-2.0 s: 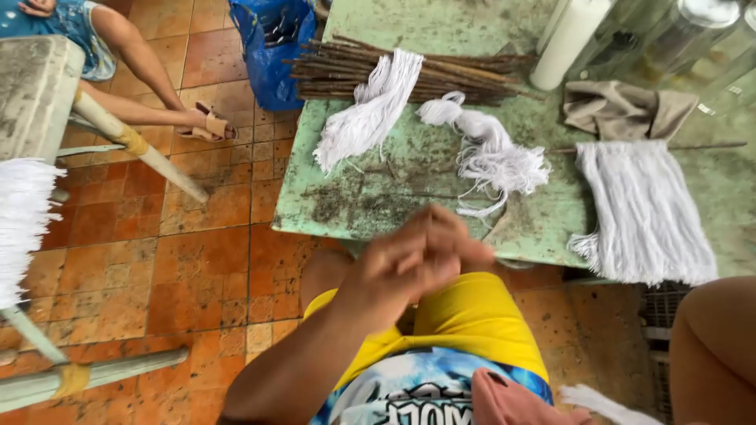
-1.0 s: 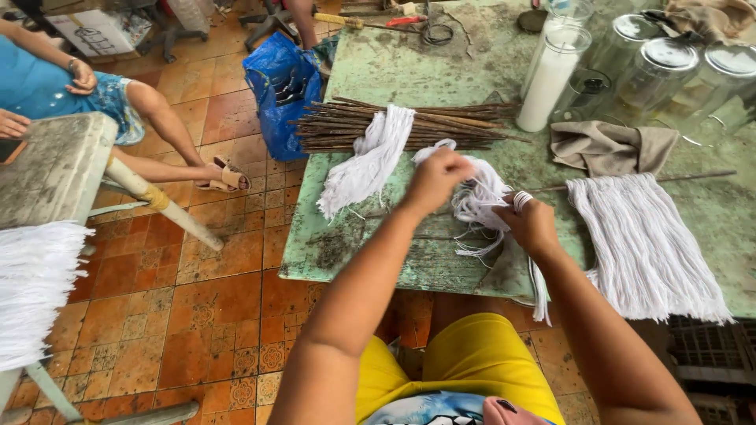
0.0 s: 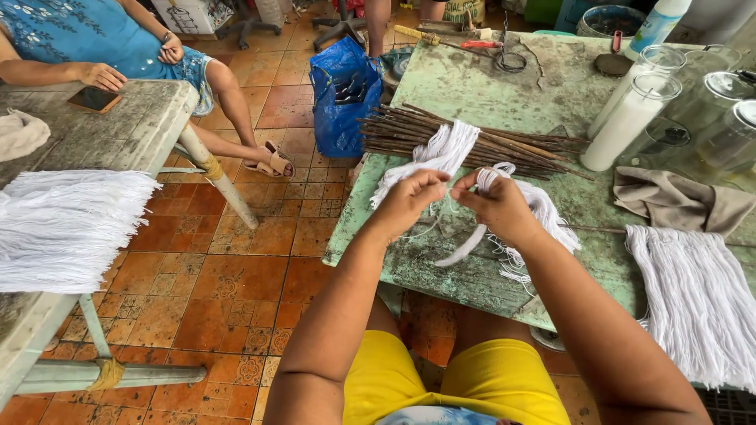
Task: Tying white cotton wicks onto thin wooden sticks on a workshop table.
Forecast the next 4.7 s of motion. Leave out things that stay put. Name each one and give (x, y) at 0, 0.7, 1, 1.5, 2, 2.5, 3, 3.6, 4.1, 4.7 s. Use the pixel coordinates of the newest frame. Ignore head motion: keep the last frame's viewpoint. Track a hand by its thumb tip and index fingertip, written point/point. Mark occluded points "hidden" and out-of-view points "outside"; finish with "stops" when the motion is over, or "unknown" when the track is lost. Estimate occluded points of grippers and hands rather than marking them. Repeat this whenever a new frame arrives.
small bunch of looped white wicks: (482, 213) (544, 277) (546, 279) (543, 264) (608, 234) (493, 271) (471, 296) (505, 245) (505, 246) (505, 261)
single white cotton wick: (444, 207) (453, 248) (458, 250) (454, 250) (485, 220) (466, 246) (496, 278) (471, 237) (471, 234) (487, 237)
left hand: (445, 189)/(447, 196) (404, 229)/(403, 229) (425, 235)/(423, 236) (411, 253)/(407, 249) (400, 233)/(398, 233) (473, 249)/(473, 231) (484, 271)/(488, 265) (466, 237)/(463, 237) (467, 239)/(466, 237) (479, 237)/(476, 235)
right hand: (456, 195)/(455, 190) (543, 249)/(543, 255) (540, 243)/(542, 249) (533, 235)/(533, 242) (579, 210)/(600, 182) (479, 247)/(488, 218) (473, 261)/(464, 264) (477, 231)/(477, 229) (478, 234)/(480, 239) (498, 260)/(499, 257)

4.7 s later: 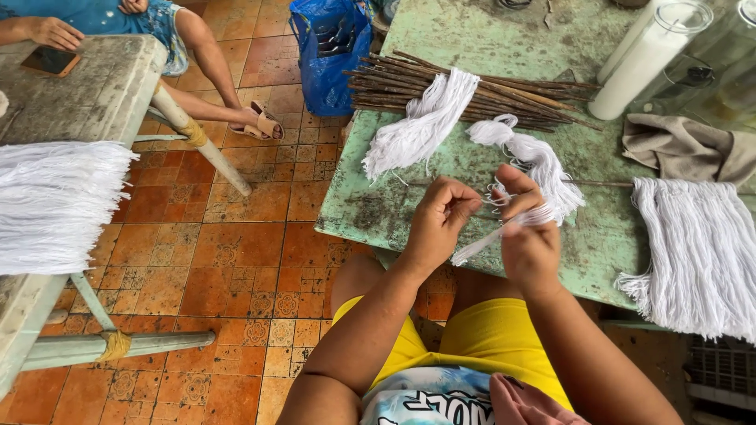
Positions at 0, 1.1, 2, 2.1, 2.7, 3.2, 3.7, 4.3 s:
small bunch of looped white wicks: (510, 227) (581, 234) (521, 221) (537, 212) (491, 202) (518, 209) (515, 252) (521, 254)
single white cotton wick: (490, 201) (525, 241) hidden hidden hidden hidden hidden hidden
single white cotton wick: hidden hidden hidden (467, 188) (457, 201) (476, 198) (463, 212) (484, 220)
left hand: (481, 200)/(478, 198) (487, 252)/(480, 258) (481, 199)/(478, 200) (443, 178)/(448, 183) (449, 199)/(450, 191) (456, 200)/(459, 206) (390, 199)/(387, 196) (453, 198)/(450, 198)
right hand: (502, 226)/(504, 222) (603, 182)/(605, 157) (511, 205)/(496, 200) (526, 200)/(516, 192) (467, 217)/(465, 182) (498, 184)/(493, 186) (544, 209)/(538, 214) (554, 210)/(546, 215)

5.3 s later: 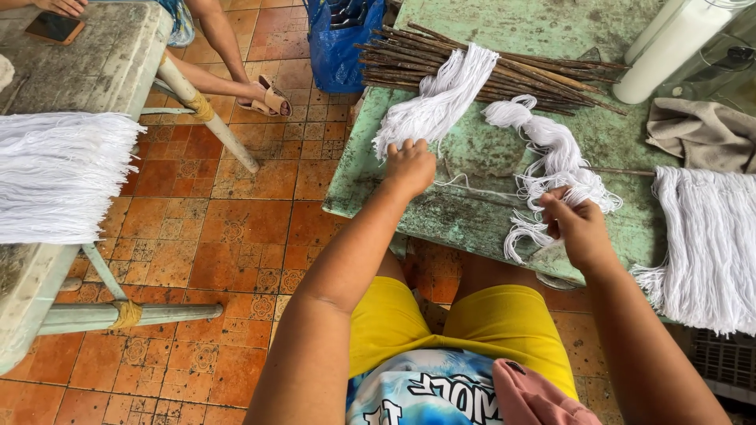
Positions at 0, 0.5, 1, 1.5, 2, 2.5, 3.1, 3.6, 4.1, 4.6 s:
twisted skein of white cotton wicks: (555, 153) (555, 153) (555, 153) (555, 153) (555, 153) (555, 153) (555, 153) (544, 142) stops
small bunch of looped white wicks: (526, 234) (580, 183) (527, 184) (499, 200) (522, 185) (493, 203) (611, 202) (554, 179) (551, 178) (572, 195)
single white cotton wick: (482, 190) (482, 184) (488, 172) (480, 162) (485, 165) (491, 175) (521, 203) hidden hidden hidden
left hand: (430, 170)/(426, 170) (431, 156)/(431, 145) (485, 174)/(485, 169) (479, 163)/(474, 166) (479, 171)/(477, 171) (477, 171)/(478, 168) (479, 208)/(475, 215) (490, 195)/(482, 178) (489, 180)/(481, 172) (357, 121)/(357, 128)
right hand: (549, 198)/(547, 204) (555, 172)/(555, 169) (492, 167)/(494, 162) (485, 174)/(485, 174) (493, 166)/(497, 165) (509, 179)/(490, 168) (628, 157)/(634, 126) (533, 178)/(536, 167) (528, 173)/(531, 164) (568, 177)/(575, 164)

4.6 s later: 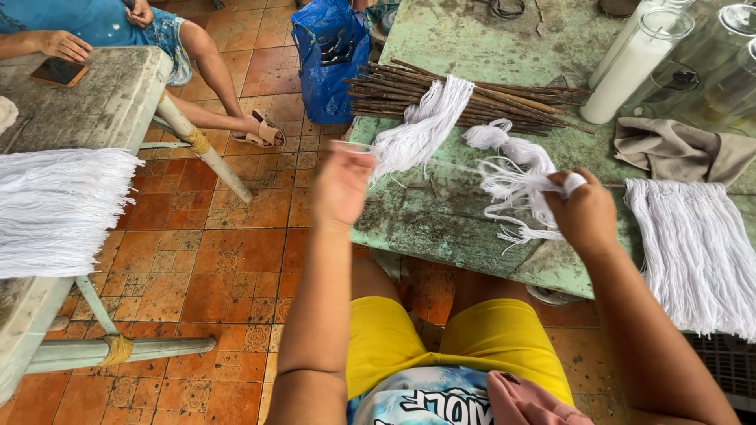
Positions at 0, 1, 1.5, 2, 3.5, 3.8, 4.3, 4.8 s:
small bunch of looped white wicks: (553, 210) (499, 220) (539, 229) (543, 241) (506, 204) (485, 226) (489, 215) (497, 211)
single white cotton wick: (431, 163) (428, 210) (469, 199) (458, 211) (474, 204) (472, 216) (467, 193) (467, 194)
left hand: (346, 148)/(346, 154) (394, 189)/(394, 178) (421, 207)/(421, 209) (412, 203)/(413, 195) (474, 197)/(477, 185) (477, 213)/(477, 209) (460, 195)/(457, 190) (463, 196)/(463, 192)
right hand: (547, 193)/(552, 182) (475, 218)/(474, 213) (541, 189)/(537, 191) (550, 201)/(550, 202) (478, 192)/(477, 191) (474, 202)/(470, 208) (471, 193)/(472, 193) (476, 190)/(478, 195)

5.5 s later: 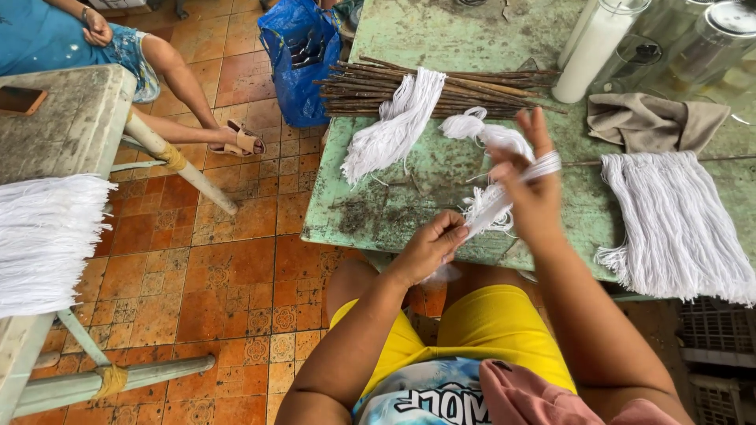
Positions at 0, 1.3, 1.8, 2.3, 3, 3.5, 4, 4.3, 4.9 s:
twisted skein of white cotton wicks: (499, 151) (494, 160) (493, 171) stops
small bunch of looped white wicks: (514, 183) (515, 209) (466, 198) (470, 224) (522, 236) (520, 227) (523, 217) (538, 194) (491, 194)
single white cotton wick: hidden (412, 187) (409, 195) (428, 212) (453, 225) (446, 215) (444, 205) (441, 183) (449, 191)
left hand: (463, 229)/(466, 238) (337, 157)/(342, 166) (404, 178)/(400, 181) (407, 193)/(409, 180) (387, 208)/(385, 208) (398, 218)/(393, 221) (392, 220)/(388, 219) (368, 203)/(364, 201) (446, 196)/(447, 189)
right hand: (493, 174)/(519, 124) (512, 195)/(499, 189) (441, 217)/(437, 176) (444, 215)/(442, 211) (522, 204)/(523, 209) (509, 184)/(512, 185) (526, 174)/(520, 178) (521, 165)/(538, 153) (456, 189)/(452, 186)

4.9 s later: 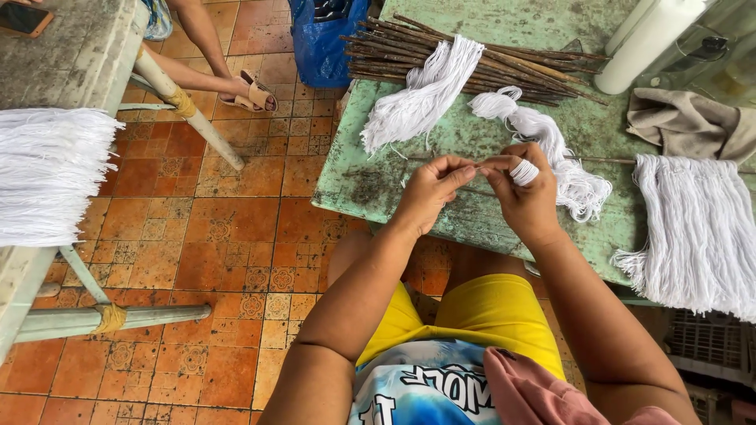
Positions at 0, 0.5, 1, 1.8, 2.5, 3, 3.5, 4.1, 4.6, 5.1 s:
twisted skein of white cotton wicks: (549, 151) (549, 151) (549, 151) (549, 151) (549, 151) (540, 136) (528, 137) (540, 149) stops
small bunch of looped white wicks: (522, 175) (477, 207) (509, 171) (490, 179) (585, 209) (556, 177) (558, 170) (487, 185) (504, 185) (554, 230)
single white cotton wick: (477, 166) (481, 170) (473, 160) (491, 157) hidden hidden hidden hidden hidden hidden
single white cotton wick: hidden hidden hidden hidden hidden hidden (458, 152) (349, 181) (464, 196) (483, 177)
left hand: (475, 172)/(476, 164) (479, 170)/(477, 167) (467, 166)/(463, 165) (472, 156)/(474, 154) (457, 208)/(453, 213) (489, 181)/(480, 166) (375, 142)/(374, 143) (435, 157)/(441, 160) (464, 174)/(468, 137) (433, 166)/(435, 173)
right hand: (485, 166)/(482, 162) (473, 172)/(468, 173) (480, 155)/(481, 154) (517, 141)/(502, 155) (587, 167)/(599, 134) (533, 169)/(533, 162) (542, 169)/(544, 158) (460, 191)/(464, 138) (482, 187)/(490, 197) (552, 174)/(545, 180)

